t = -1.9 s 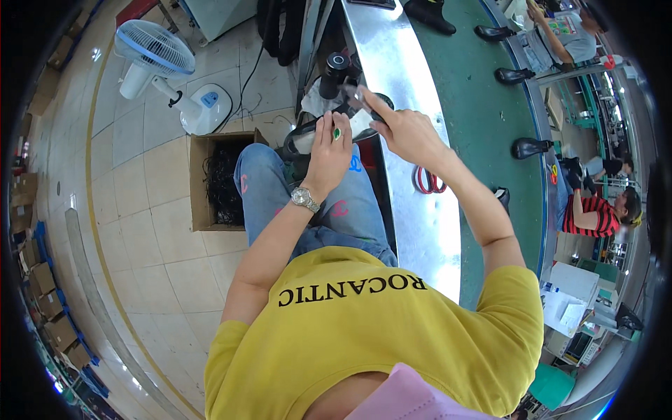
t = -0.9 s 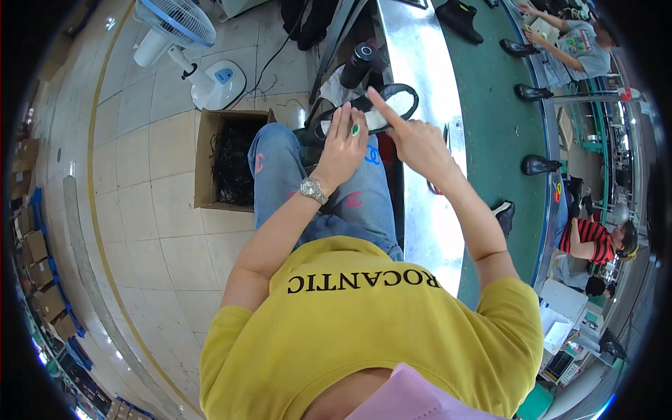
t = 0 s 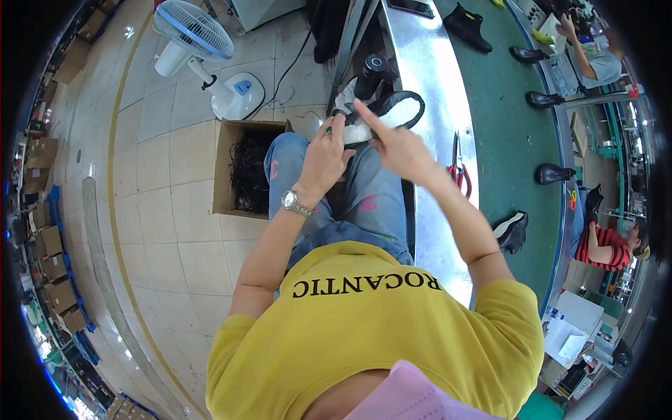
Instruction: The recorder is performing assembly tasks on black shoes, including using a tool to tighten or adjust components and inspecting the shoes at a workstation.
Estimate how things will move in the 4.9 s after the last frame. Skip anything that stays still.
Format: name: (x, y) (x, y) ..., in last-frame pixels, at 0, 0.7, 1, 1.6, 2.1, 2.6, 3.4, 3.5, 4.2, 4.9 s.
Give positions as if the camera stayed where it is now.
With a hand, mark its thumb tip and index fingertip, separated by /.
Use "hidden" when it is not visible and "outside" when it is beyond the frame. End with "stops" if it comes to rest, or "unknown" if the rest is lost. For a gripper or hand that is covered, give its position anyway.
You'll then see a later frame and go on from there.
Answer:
black ankle boot with white insole: (373, 118) (333, 171) (343, 174) (345, 177) (345, 179) (342, 179) (344, 172) (347, 168) (346, 175) (338, 179)
green-handled lasting pliers: (362, 118) (350, 172) (330, 173) (349, 172) (326, 136) (310, 160) (302, 185) (298, 196) (321, 185) (401, 118)
left hand: (350, 151)/(343, 117) (307, 170)/(304, 181) (322, 181)/(317, 186) (329, 160)/(334, 144) (334, 164)/(329, 143) (338, 180)/(334, 156) (345, 201)/(334, 174) (346, 208)/(342, 186) (346, 215)/(331, 176) (346, 169)/(339, 147)
right hand: (377, 140)/(365, 96) (362, 190)/(348, 161) (360, 185)/(335, 165) (371, 182)/(340, 155) (345, 151)/(315, 127) (345, 169)/(308, 146) (346, 187)/(299, 172) (342, 196)/(294, 179) (361, 194)/(317, 173) (397, 137)/(405, 102)

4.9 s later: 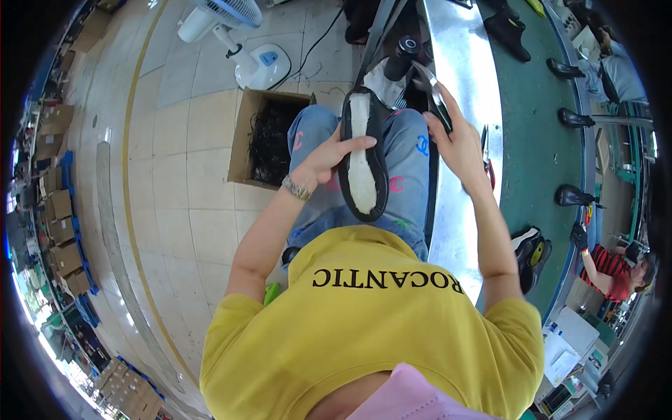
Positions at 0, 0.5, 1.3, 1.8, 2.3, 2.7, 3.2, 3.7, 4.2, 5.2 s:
black ankle boot with white insole: (362, 155) (378, 125) (393, 134) (404, 114) (534, 170) (534, 194) stops
black ankle boot with white insole: (507, 35) (507, 35) (507, 35) (507, 35) (507, 35) (507, 35) (516, 54) (468, 147) (394, 148) (444, 155)
green-handled lasting pliers: (436, 100) (472, 157) stops
left hand: (374, 144)/(367, 123) (387, 179)/(365, 90) (406, 175)/(387, 95) (427, 146)/(431, 113) (436, 155)/(418, 101) (391, 147)/(387, 126) (359, 139)/(359, 120) (435, 187)/(451, 112) (391, 195)/(382, 119) (471, 152)/(457, 116)
right hand: (429, 119)/(441, 85) (503, 170)/(490, 151) (592, 341)/(596, 330) (446, 194)/(456, 153) (540, 179)/(552, 186) (510, 52)/(519, 51) (525, 50)/(526, 52) (512, 97)/(497, 104) (455, 136)/(455, 118) (447, 183)/(463, 125)

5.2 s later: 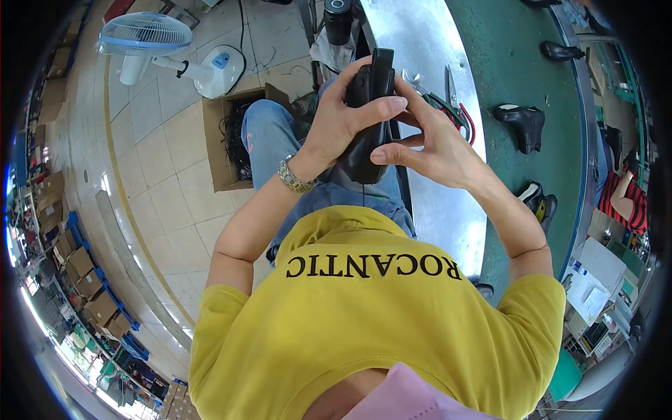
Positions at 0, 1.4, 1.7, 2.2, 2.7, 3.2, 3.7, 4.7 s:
black ankle boot with white insole: (368, 121) (262, 149) (291, 146) (300, 142) (298, 137) (300, 142) stops
green-handled lasting pliers: (433, 100) (421, 91) (424, 79) (301, 68) (333, 95) (325, 108) (293, 93) (279, 74)
thin black string: hidden (240, 140) (285, 115) (300, 113) (298, 116) (302, 118) (308, 115) (301, 119)
left hand: (401, 107)/(382, 66) (245, 151)/(251, 137) (279, 123)/(285, 115) (283, 99)/(278, 82) (276, 104)/(276, 90) (279, 106)/(279, 92) (283, 117)/(284, 92) (281, 107)/(279, 98)
right hand: (377, 154)/(390, 74) (413, 102)/(422, 82) (423, 87)/(424, 77) (304, 91)/(297, 73) (331, 110)/(330, 73) (329, 123)/(327, 89) (333, 105)/(296, 68) (312, 91)/(286, 42)

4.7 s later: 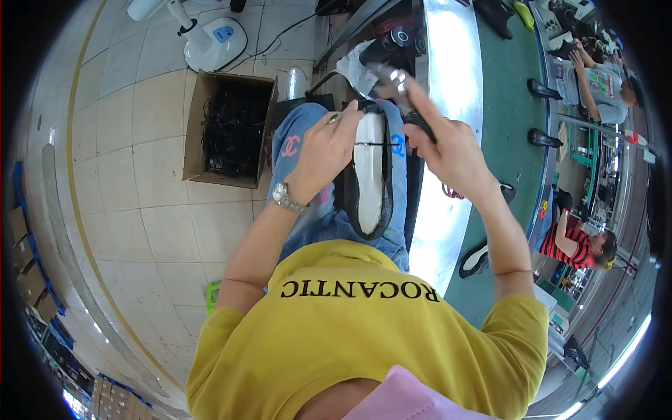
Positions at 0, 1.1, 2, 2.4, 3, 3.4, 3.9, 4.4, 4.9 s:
black ankle boot with white insole: (369, 171) (391, 180) (364, 192) (367, 202) (368, 174) (340, 170) (348, 166) (364, 166) (371, 170)
green-handled lasting pliers: (407, 105) (433, 180) (408, 227) (401, 230) (423, 216) (451, 137) stops
red-handled scissors: (452, 189) (452, 189) (452, 189) (452, 189) (452, 189) (452, 189) (471, 183) (421, 208) (450, 204)
thin black string: (372, 144) hidden hidden hidden hidden (323, 163) (353, 126) (359, 131) (367, 133)
left hand: (353, 123)/(357, 113) (380, 223)/(358, 143) (377, 167)/(368, 161) (380, 173)/(368, 173) (367, 223)/(348, 149) (315, 153)/(322, 138) (352, 119)/(349, 127) (354, 149)/(338, 142) (367, 137)/(364, 122)
right hand: (409, 128)/(416, 75) (401, 226)/(407, 173) (397, 220)/(390, 234) (385, 232)/(403, 247) (408, 191)/(411, 216) (447, 145)/(458, 134) (460, 190)/(454, 184) (435, 203)/(397, 232) (431, 207)/(426, 212)

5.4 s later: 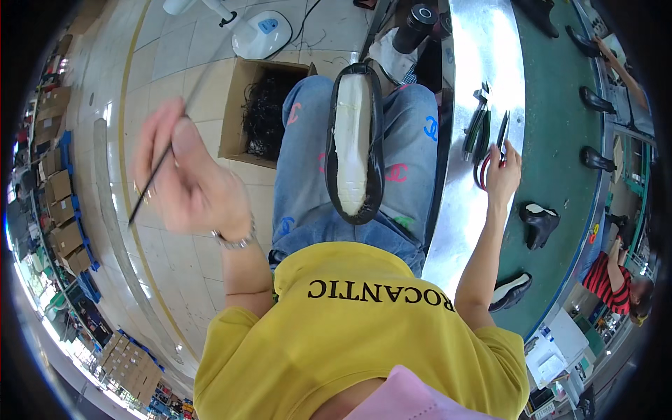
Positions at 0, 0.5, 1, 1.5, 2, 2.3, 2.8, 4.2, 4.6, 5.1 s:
black ankle boot with white insole: (355, 143) (372, 137) (430, 79) (428, 90) (420, 82) (410, 85) (409, 81) (401, 78) (398, 75) (400, 83)
green-handled lasting pliers: (479, 122) (493, 125) (484, 121) (473, 118) (469, 80) (470, 80) (479, 77) (426, 66) (429, 58) (393, 72)
left hand: (196, 114)/(189, 102) (389, 152)/(393, 114) (436, 63)/(422, 56) (418, 120)/(425, 71) (417, 113)/(428, 73) (418, 111)/(426, 73) (422, 105)/(426, 69) (399, 104)/(403, 72) (383, 94)/(382, 65) (370, 115)/(371, 69)
right hand: (491, 144)/(507, 141) (491, 113)/(486, 112) (480, 136)/(478, 102) (460, 133)/(459, 99) (469, 98)/(467, 63) (472, 99)/(473, 68) (476, 88)/(479, 60) (442, 97)/(432, 40) (432, 98)/(420, 40) (414, 106)/(403, 43)

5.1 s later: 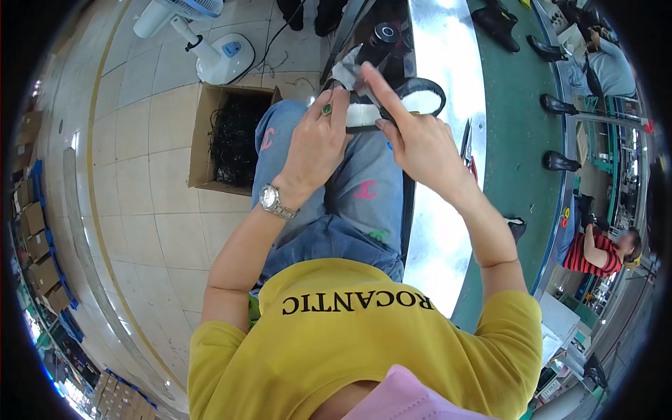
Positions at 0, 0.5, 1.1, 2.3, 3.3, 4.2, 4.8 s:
black ankle boot with white insole: (380, 107) (366, 145) (326, 165) (330, 168) (327, 165) (334, 158) (338, 162)
green-handled lasting pliers: (373, 97) (426, 154) (343, 169) (324, 115) (285, 147) (312, 230) (383, 127)
left hand: (345, 136)/(346, 93) (340, 174)/(307, 104) (306, 166)/(301, 168) (332, 143)/(328, 116) (326, 168)/(315, 141) (342, 213)/(342, 204) (343, 155)/(333, 133)
right hand: (388, 125)/(379, 67) (425, 166)/(435, 113) (366, 195)/(338, 150) (359, 128)/(311, 100) (349, 163)/(296, 131) (358, 224)/(292, 215) (397, 158)/(390, 111)

